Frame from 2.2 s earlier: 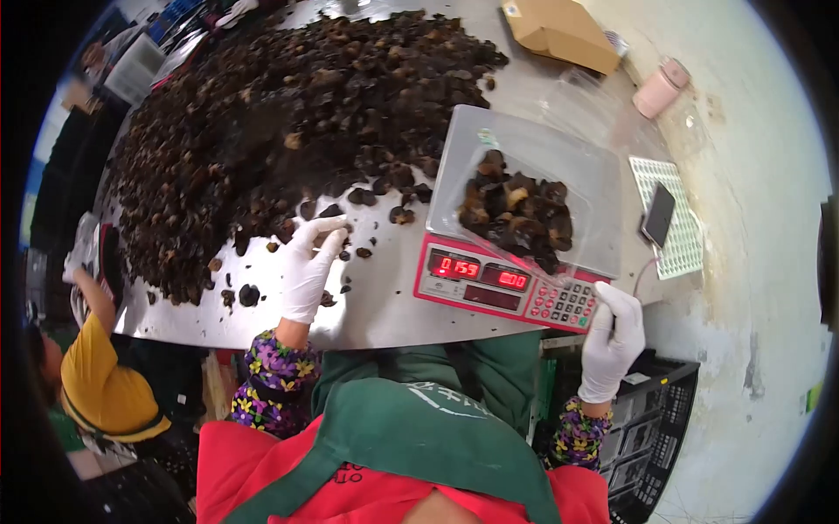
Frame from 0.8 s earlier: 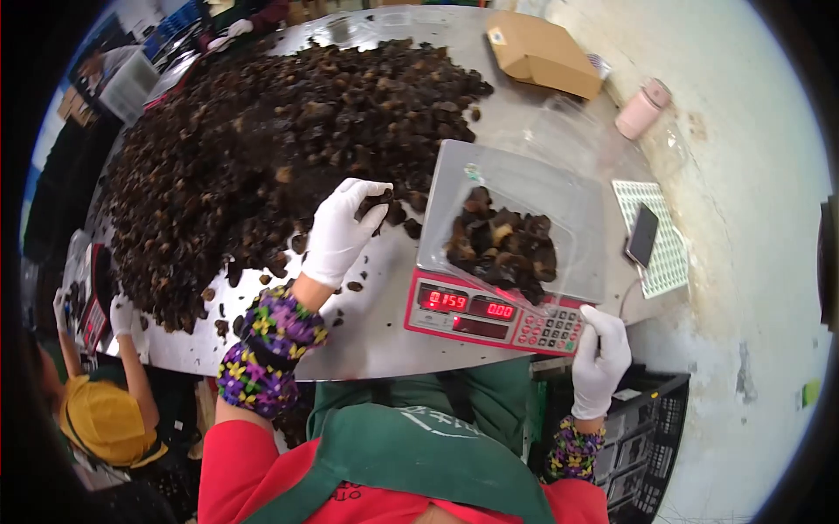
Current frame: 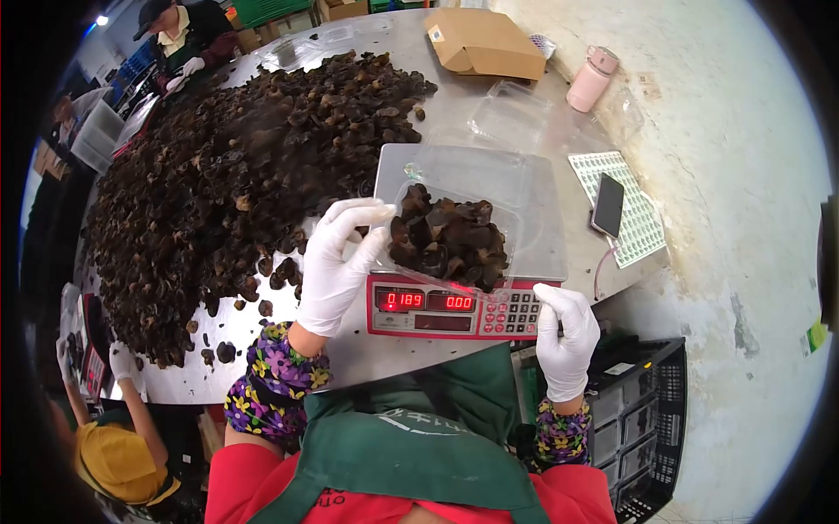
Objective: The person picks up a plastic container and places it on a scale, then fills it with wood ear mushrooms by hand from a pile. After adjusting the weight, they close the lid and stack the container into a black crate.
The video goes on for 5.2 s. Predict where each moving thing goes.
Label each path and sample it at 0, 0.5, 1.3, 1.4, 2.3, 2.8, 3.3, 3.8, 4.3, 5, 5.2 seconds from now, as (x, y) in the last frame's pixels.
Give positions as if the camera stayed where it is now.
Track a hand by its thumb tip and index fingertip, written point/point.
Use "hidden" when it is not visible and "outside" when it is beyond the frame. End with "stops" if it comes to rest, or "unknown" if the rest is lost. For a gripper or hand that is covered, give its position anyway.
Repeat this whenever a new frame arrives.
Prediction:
clear plastic clamshell container: (454, 231) (454, 231) (454, 231) (454, 231) (465, 231) (459, 229) (440, 235) (642, 357) (640, 369) hidden hidden
left hand: (384, 236)/(390, 214) (337, 258)/(339, 243) (413, 232)/(414, 204) (415, 231)/(412, 199) (394, 259)/(399, 244) (405, 277)/(398, 257) (396, 287)/(390, 272) (454, 334)/(462, 314) (313, 315)/(315, 305) (288, 357)/(282, 348) (290, 357)/(283, 346)
right hand: (545, 304)/(539, 290) (554, 290)/(546, 278) (549, 216)/(537, 204) (559, 205)/(544, 186) (517, 279)/(518, 265) (524, 284)/(521, 267) (521, 283)/(507, 260) (642, 376)/(635, 362) (666, 354)/(678, 350) (527, 136)/(525, 131) (523, 150)/(525, 146)

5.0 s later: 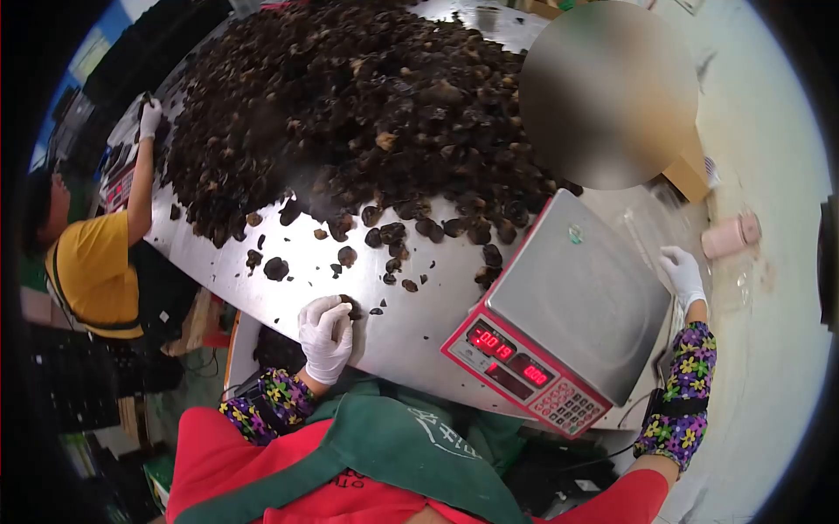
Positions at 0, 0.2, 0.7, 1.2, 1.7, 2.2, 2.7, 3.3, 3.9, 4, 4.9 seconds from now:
clear plastic clamshell container: (650, 236) (651, 233) (651, 241) (665, 248) (630, 331) (581, 296) stops
handful of wood ear mushrooms: hidden hidden hidden hidden hidden (310, 212) (341, 207) (561, 321) stops
left hand: (342, 317)/(344, 307) (343, 317)/(346, 306) (344, 318)/(349, 310) (348, 319)/(351, 311) (350, 323)/(352, 313) (310, 254)/(306, 231) (340, 206)/(341, 197) (559, 310)/(574, 302) (449, 283)/(459, 259) (377, 239)/(380, 208) (356, 194)/(350, 187)
right hand: (662, 261)/(662, 254) (649, 268)/(652, 264) (647, 270)/(655, 271) (678, 258)/(680, 254) (633, 375)/(640, 356) (402, 416)/(406, 390) (397, 360)/(389, 343) (402, 371)/(403, 349) (401, 362)/(396, 346) stops

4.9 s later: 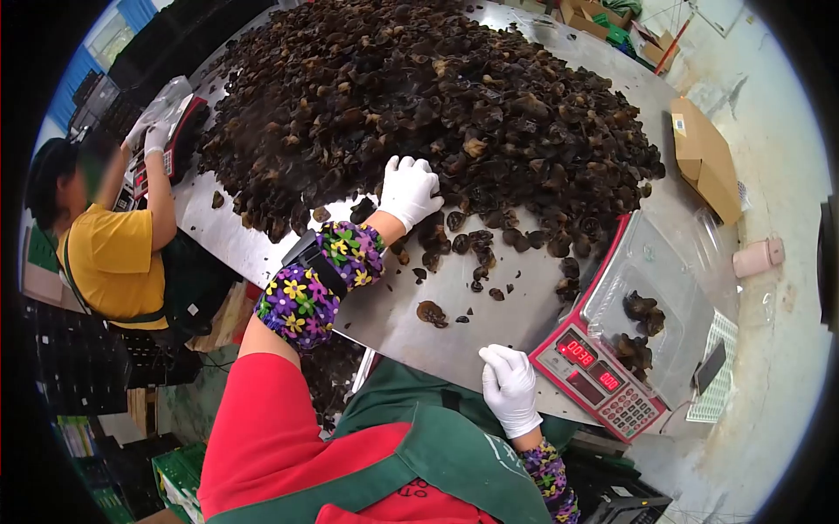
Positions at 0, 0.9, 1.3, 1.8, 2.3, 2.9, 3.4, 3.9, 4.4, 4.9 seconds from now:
handful of wood ear mushrooms: hidden hidden (379, 192) (349, 209) (404, 209) (397, 212) (437, 210) (496, 242) (663, 321) (652, 324)
left hand: (436, 199)/(430, 192) (325, 273)/(326, 251) (380, 190)/(374, 188) (331, 183)/(346, 182) (407, 231)/(412, 196) (405, 204)/(407, 196) (446, 206)/(457, 192) (514, 221)/(516, 228) (659, 322)/(663, 307) (484, 310)/(492, 293)

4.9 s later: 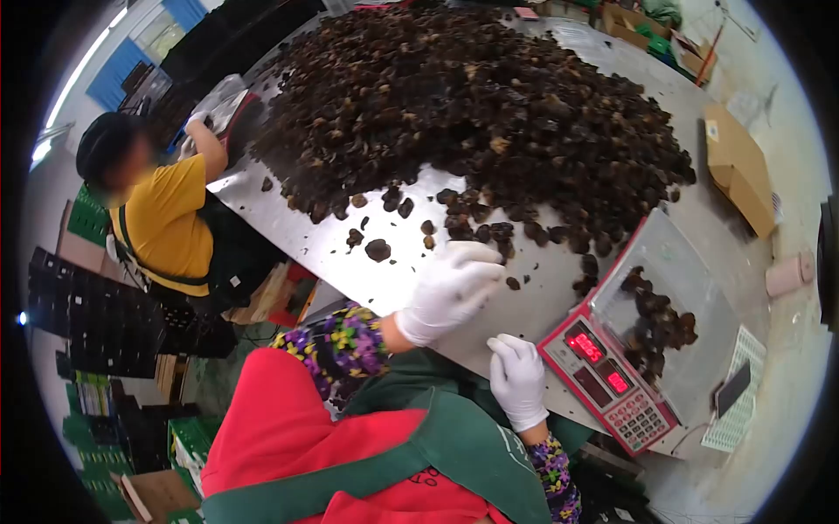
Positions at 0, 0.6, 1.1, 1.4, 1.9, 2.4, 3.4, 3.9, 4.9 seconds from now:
handful of wood ear mushrooms: (393, 202) (380, 201) (417, 206) (645, 313) (651, 313) hidden hidden hidden hidden
left hand: (490, 288)/(497, 271) (397, 208)/(386, 204) (433, 210)/(429, 203) (635, 315)/(654, 300) (579, 254)/(590, 241) (450, 185)/(450, 189) (440, 167)/(444, 167) (460, 194)/(458, 191) (445, 214)/(448, 207)

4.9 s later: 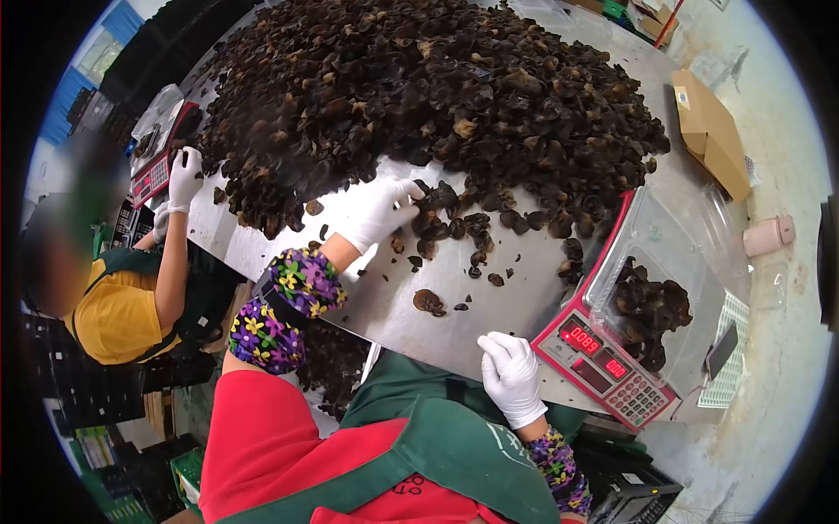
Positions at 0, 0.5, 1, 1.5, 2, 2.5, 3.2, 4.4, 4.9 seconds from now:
handful of wood ear mushrooms: hidden (440, 263) (440, 263) (426, 244) (425, 310) (445, 283) (426, 189) (426, 202) (360, 193)
handful of wood ear mushrooms: hidden hidden hidden hidden hidden hidden (478, 244) (465, 235) (447, 215)
left hand: (412, 212)/(415, 204) (357, 241)/(357, 233) (325, 315)/(319, 308) (436, 254)/(430, 243) (428, 317)/(427, 304) (452, 295)/(454, 281) (436, 191)/(436, 185) (433, 208)/(435, 194) (366, 185)/(369, 171)
right hand: (486, 356)/(483, 339) (486, 356)/(483, 340) (486, 356)/(482, 341) (488, 355)/(483, 340) (488, 356)/(484, 342) (488, 356)/(484, 341) (476, 292)/(474, 275) (446, 255)/(450, 251) (457, 237)/(451, 220)

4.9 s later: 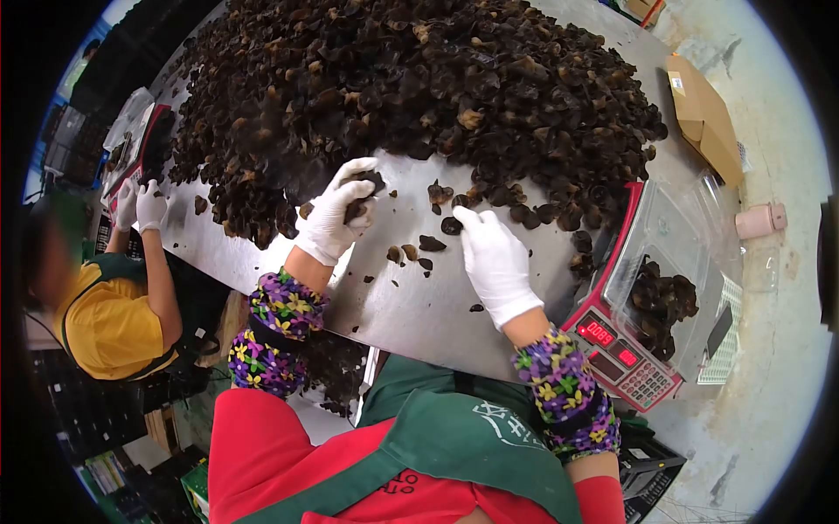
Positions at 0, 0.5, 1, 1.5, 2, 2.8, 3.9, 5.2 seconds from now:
handful of wood ear mushrooms: (362, 194) (424, 187) (442, 224) (665, 307) (650, 303) hidden hidden hidden
handful of wood ear mushrooms: (459, 215) (454, 220) (539, 284) (690, 332) (667, 313) hidden hidden hidden
handful of wood ear mushrooms: hidden hidden hidden hidden hidden (480, 167) (674, 308) (667, 305)
left hand: (370, 185)/(371, 169) (434, 192)/(435, 184) (467, 218)/(467, 213) (661, 321)/(683, 292) (553, 252)/(554, 226) (493, 169)/(490, 157) (657, 309)/(680, 292) (363, 351)/(366, 318)
right hand: (469, 236)/(463, 219) (444, 250)/(444, 243) (536, 312)/(542, 301) (680, 334)/(699, 317) (669, 328)/(690, 299) (691, 364)/(698, 346) (691, 371)/(701, 359) (686, 378)/(695, 369)

